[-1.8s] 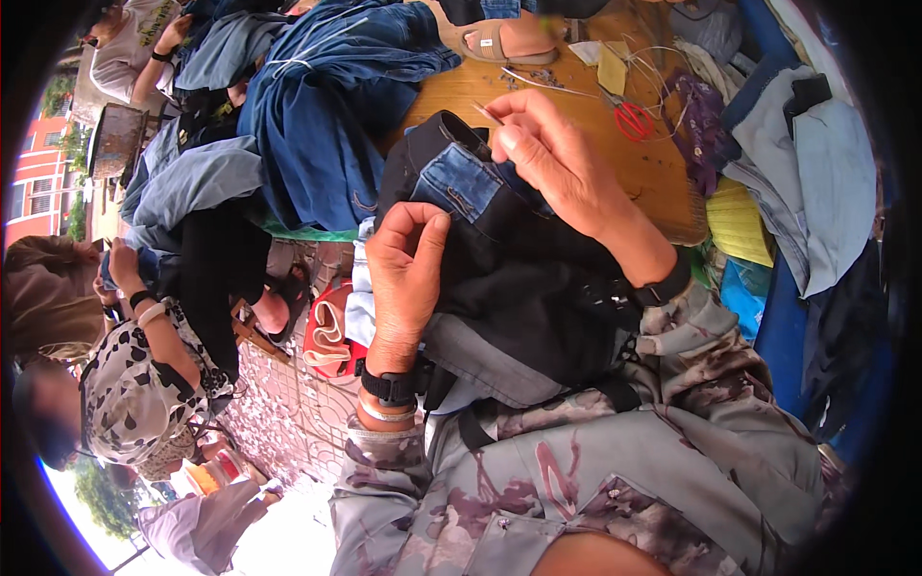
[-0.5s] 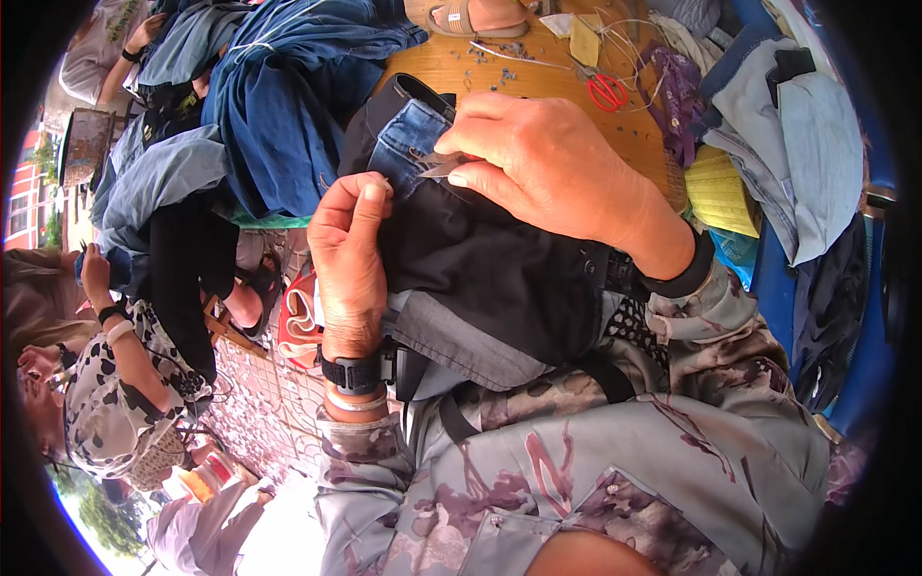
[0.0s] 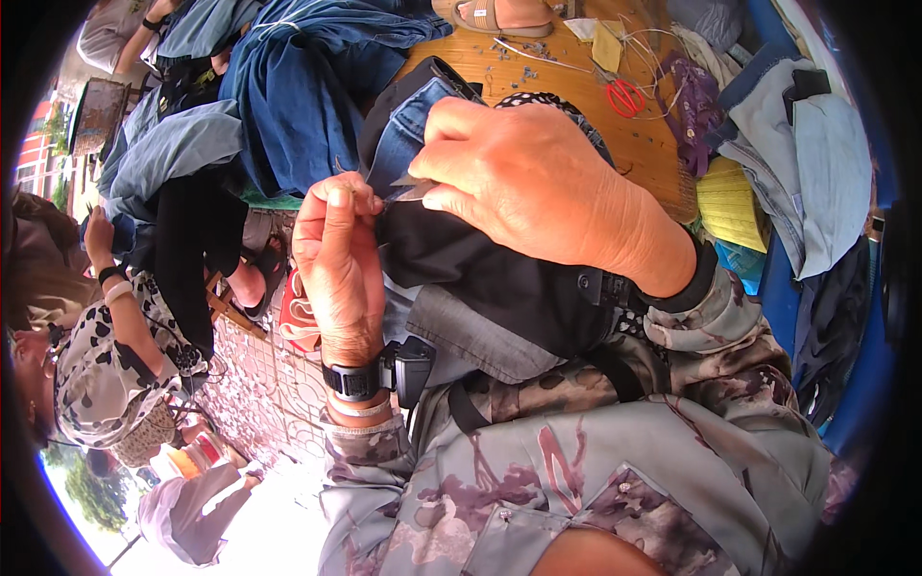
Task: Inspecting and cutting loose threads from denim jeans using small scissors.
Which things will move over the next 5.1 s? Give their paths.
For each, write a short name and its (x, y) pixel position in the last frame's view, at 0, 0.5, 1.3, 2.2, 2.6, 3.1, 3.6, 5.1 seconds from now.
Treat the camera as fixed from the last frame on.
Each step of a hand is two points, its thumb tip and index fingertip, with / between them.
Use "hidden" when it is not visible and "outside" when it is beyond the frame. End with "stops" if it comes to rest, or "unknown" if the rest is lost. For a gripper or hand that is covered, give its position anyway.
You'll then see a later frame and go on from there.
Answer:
inside-out blue jeans with black lining: (468, 256) (461, 266) (487, 236) (491, 227) (502, 229) (506, 258) (501, 259) (476, 255)
small thread snips: (418, 187) (401, 196) (494, 95) (527, 127) (512, 114) (485, 182) (469, 186) (435, 138)
left hand: (338, 192)/(355, 194) (347, 186)/(361, 189) (402, 202)/(390, 185) (455, 173)/(449, 180) (443, 182)/(447, 186) (433, 182)/(438, 190) (435, 177)/(440, 184) (437, 237)/(430, 204)
right hand: (446, 195)/(442, 175) (424, 200)/(440, 187) (462, 131)/(465, 116) (493, 151)/(506, 147) (483, 141)/(492, 130) (504, 195)/(514, 165) (492, 193)/(510, 183) (419, 182)/(422, 172)

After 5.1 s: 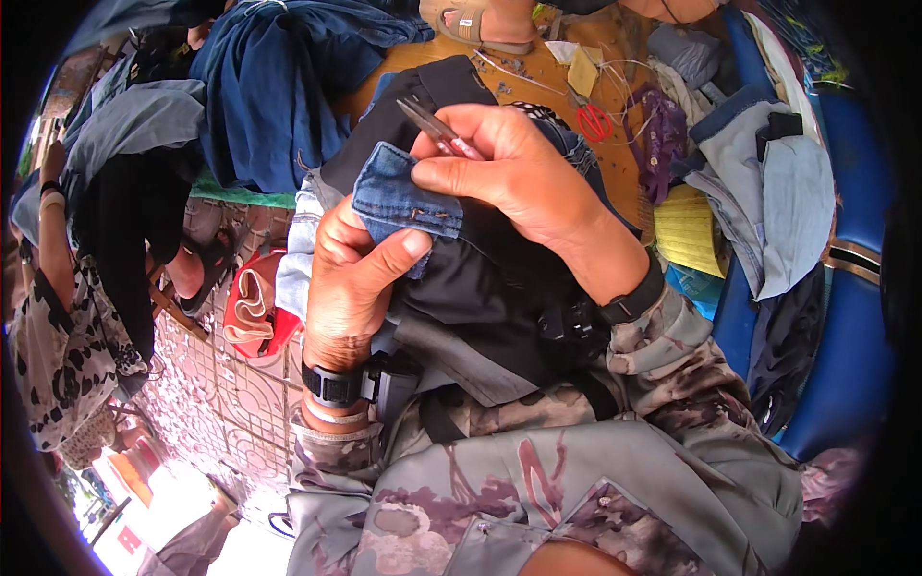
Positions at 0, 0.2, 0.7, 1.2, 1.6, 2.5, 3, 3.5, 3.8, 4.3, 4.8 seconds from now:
small thread snips: (439, 131) (442, 132) (511, 147) (441, 203) (471, 157) (456, 191) (455, 186) (463, 190) (463, 188) (463, 189) (473, 190)
left hand: (427, 237)/(423, 201) (426, 228)/(416, 195) (429, 217)/(421, 184) (438, 211)/(433, 198) (437, 208)/(428, 183) (414, 206)/(416, 170) (414, 209)/(419, 173) (432, 207)/(428, 173) stops
right hand: (416, 175)/(418, 165) (412, 177)/(418, 174) (469, 168)/(469, 159) (478, 196)/(475, 180) (461, 175)/(467, 170) (479, 202)/(471, 173) (473, 197)/(473, 180) (482, 204)/(482, 178) (482, 203)/(482, 182) (483, 200)/(481, 183) (491, 204)/(493, 184)

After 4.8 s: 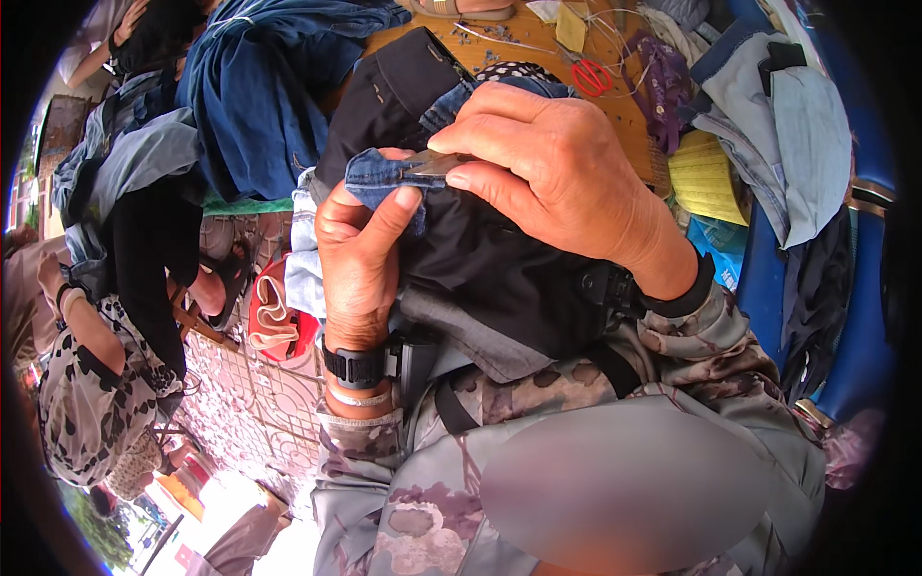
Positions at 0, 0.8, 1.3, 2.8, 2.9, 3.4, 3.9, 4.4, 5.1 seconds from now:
inside-out blue jeans with black lining: (465, 249) (465, 252) (467, 253) (473, 252) (472, 254) (478, 264) (483, 239) (485, 244) (494, 209)
small thread snips: (438, 164) (437, 171) (425, 173) (451, 129) (440, 151) (425, 152) (512, 80) (472, 127) (638, 57)
left hand: (412, 191)/(401, 158) (410, 191)/(400, 158) (413, 189)/(404, 159) (426, 191)/(419, 152) (427, 193)/(420, 154) (432, 196)/(431, 168) (425, 201)/(420, 168) (402, 176)/(419, 163) (371, 241)/(335, 214)
right hand: (461, 175)/(458, 154) (468, 175)/(455, 149) (454, 180)/(445, 156) (470, 149)/(462, 120) (464, 156)/(453, 129) (440, 172)/(423, 128) (490, 96)/(481, 63) (463, 156)/(450, 129) (600, 73)/(602, 71)

